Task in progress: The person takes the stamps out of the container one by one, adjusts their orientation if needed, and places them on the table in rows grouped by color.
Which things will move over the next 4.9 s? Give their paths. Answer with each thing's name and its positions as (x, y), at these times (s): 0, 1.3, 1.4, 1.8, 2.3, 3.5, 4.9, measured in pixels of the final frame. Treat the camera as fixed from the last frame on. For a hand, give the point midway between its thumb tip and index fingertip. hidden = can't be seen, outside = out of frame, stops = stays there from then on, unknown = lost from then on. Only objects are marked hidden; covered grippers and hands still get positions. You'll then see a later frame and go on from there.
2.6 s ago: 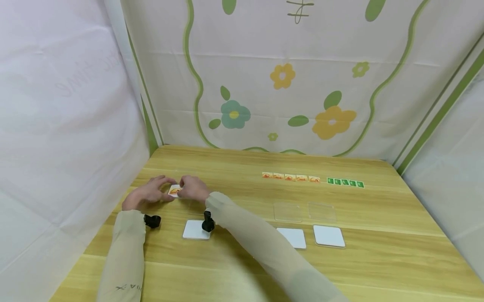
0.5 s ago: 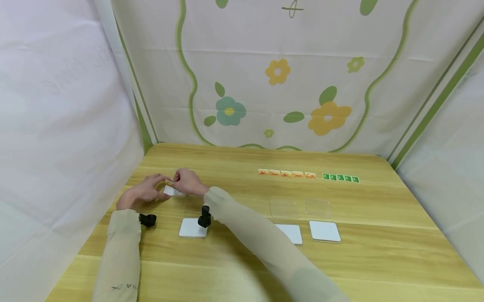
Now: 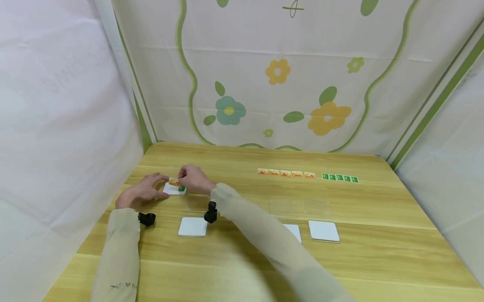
orange and yellow postage stamp: (174, 182) (192, 178) (193, 178) (196, 176) (201, 176) (218, 173) (234, 172)
right hand: (178, 182) (195, 176) (195, 176) (199, 175) (204, 175) (221, 172) (238, 170)

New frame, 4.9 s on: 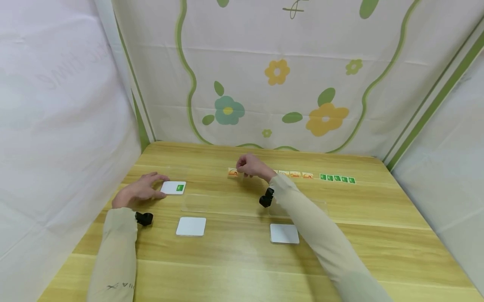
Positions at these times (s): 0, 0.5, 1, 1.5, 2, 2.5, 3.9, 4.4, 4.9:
orange and yellow postage stamp: (233, 172) (237, 171) (241, 170) (245, 170) (248, 170) stops
right hand: (237, 170) (241, 169) (245, 167) (248, 168) (252, 168) stops

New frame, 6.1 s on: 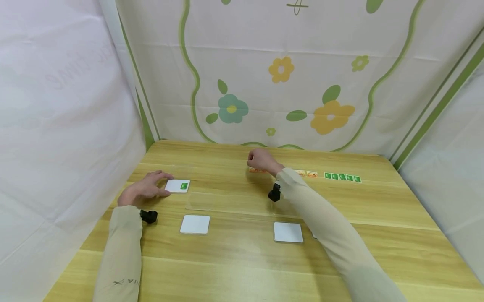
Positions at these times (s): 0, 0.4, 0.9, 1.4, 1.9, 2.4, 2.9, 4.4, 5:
right hand: (248, 163) (244, 163) (239, 163) (232, 164) (221, 168) (215, 170) (207, 173) (191, 181) (184, 184)

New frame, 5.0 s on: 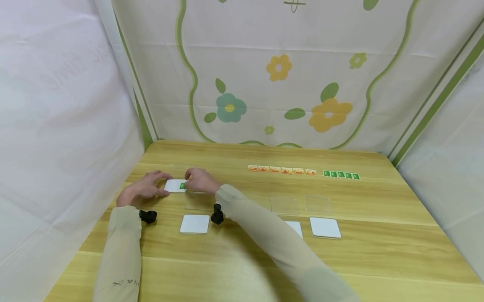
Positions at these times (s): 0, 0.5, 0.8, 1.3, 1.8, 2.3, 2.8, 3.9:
green postage stamp: (183, 186) (183, 186) (183, 186) (182, 185) (182, 186) (183, 185) (183, 184) (194, 180)
right hand: (183, 184) (182, 187) (181, 187) (181, 187) (181, 186) (184, 184) (183, 182) (194, 177)

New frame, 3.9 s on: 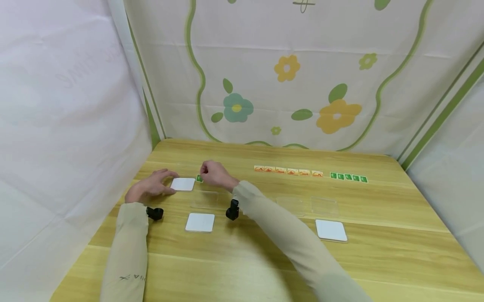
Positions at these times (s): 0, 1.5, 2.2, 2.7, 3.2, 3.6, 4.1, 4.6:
green postage stamp: (200, 179) (211, 176) (219, 175) (226, 173) (233, 171) (240, 170) (249, 169) (259, 168)
right hand: (200, 176) (212, 174) (220, 172) (225, 170) (234, 169) (240, 168) (250, 167) (260, 165)

